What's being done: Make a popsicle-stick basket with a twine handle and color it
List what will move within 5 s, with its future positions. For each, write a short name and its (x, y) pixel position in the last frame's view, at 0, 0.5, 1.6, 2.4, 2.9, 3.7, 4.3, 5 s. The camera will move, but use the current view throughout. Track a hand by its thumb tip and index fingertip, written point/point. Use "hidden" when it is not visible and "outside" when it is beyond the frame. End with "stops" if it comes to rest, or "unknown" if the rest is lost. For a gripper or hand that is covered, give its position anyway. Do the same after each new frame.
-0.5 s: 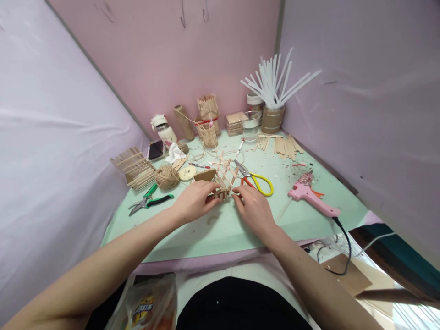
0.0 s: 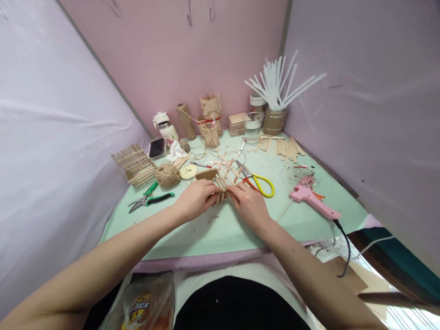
left hand: (219, 195)/(223, 194) (218, 195)/(222, 196) (219, 197)/(224, 190) (222, 195)/(223, 194) (224, 188)/(224, 194) (223, 193)/(218, 195) (226, 192)/(215, 195) (205, 206)/(212, 190)
right hand: (229, 191)/(225, 191) (229, 192)/(225, 192) (230, 192)/(225, 190) (228, 192)/(224, 188) (233, 193)/(230, 188) (227, 193)/(228, 195) (227, 192)/(228, 195) (235, 192)/(233, 187)

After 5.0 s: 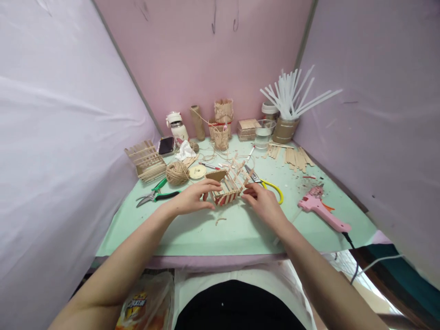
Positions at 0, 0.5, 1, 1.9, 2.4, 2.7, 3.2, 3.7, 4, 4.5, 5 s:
pink hot glue gun: (318, 207) (318, 207) (318, 207) (318, 207) (319, 208) (321, 206) (269, 214) (261, 211) stops
left hand: (216, 206)/(223, 191) (225, 209)/(229, 201) (225, 201)/(226, 192) (227, 189)/(229, 192) (233, 180)/(234, 184) stops
right hand: (245, 196)/(243, 191) (231, 199)/(225, 199) (231, 197)/(228, 199) (274, 195)/(276, 191) (306, 208)/(321, 205) (315, 207)/(311, 208) (271, 220)/(264, 223) (262, 216)/(258, 222) (261, 215)/(259, 223) (262, 216)/(260, 225) (262, 219)/(259, 227)

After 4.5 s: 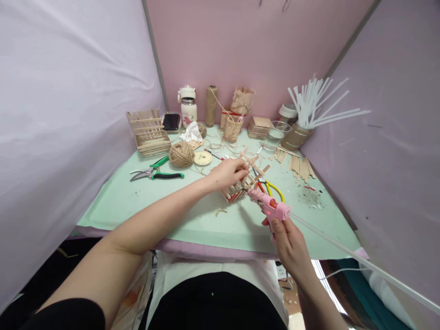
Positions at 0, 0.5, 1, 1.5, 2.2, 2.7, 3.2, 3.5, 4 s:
popsicle-stick basket with cardboard side: (236, 185) (237, 185) (237, 185) (236, 186) (237, 185) (239, 181) (241, 178) stops
pink hot glue gun: (273, 211) (272, 211) (270, 212) (268, 213) (269, 213) (321, 212) (315, 219) stops
left hand: (245, 173)/(246, 176) (247, 173)/(246, 175) (247, 173)/(246, 176) (247, 173)/(246, 176) (247, 173)/(246, 176) (244, 176)/(245, 178) (238, 185)/(239, 187) (237, 189)/(239, 190) (232, 192)/(236, 193)
right hand: (273, 216)/(263, 224) (272, 219)/(262, 226) (270, 221)/(261, 227) (267, 222)/(258, 228) (271, 219)/(257, 228) (315, 215)/(312, 218) (302, 214)/(308, 202) (257, 194)/(247, 189) (250, 195)/(240, 189)

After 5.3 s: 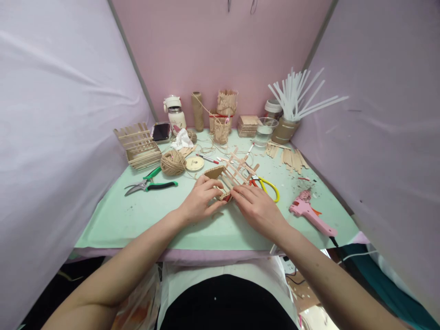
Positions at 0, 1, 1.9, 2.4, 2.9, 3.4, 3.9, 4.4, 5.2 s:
left hand: (225, 201)/(224, 198) (225, 201)/(224, 197) (227, 200)/(224, 198) (227, 200)/(224, 198) (227, 202)/(225, 195) (223, 193)/(224, 194) stops
right hand: (239, 200)/(229, 192) (235, 202)/(224, 194) (248, 196)/(235, 187) (242, 202)/(229, 192) (237, 203)/(225, 196) (227, 196)/(225, 198) (226, 197)/(223, 197) (226, 193)/(226, 195) (229, 193)/(227, 199)

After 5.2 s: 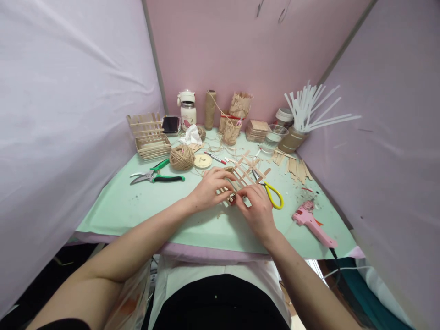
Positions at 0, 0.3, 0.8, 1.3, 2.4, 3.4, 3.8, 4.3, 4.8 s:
right hand: (239, 193)/(237, 200) (238, 193)/(237, 199) (237, 194)/(235, 199) (237, 195)/(235, 201) (238, 203)/(230, 198) (243, 202)/(237, 197) (243, 201)/(235, 198) (243, 201)/(236, 198) (249, 201)/(240, 195)

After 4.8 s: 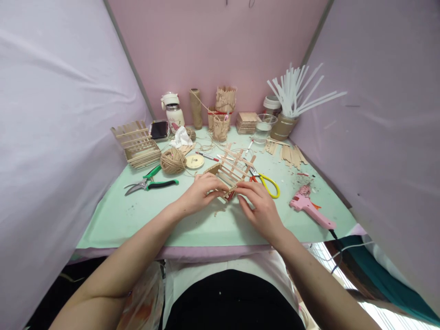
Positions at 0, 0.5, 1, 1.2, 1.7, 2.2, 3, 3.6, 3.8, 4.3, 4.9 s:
pink hot glue gun: (307, 206) (307, 205) (308, 206) (289, 214) (264, 209) (262, 209) (261, 209) (260, 210) (260, 210) (289, 206) (312, 202)
right hand: (241, 196)/(231, 191) (304, 210)/(314, 204) (308, 211)/(296, 208) (292, 218)/(275, 220) (269, 216)/(254, 217) (265, 216)/(253, 217) (265, 217)/(254, 221) (264, 218)/(254, 223) (264, 218)/(254, 223) (290, 212)/(280, 214) (308, 204)/(316, 201)

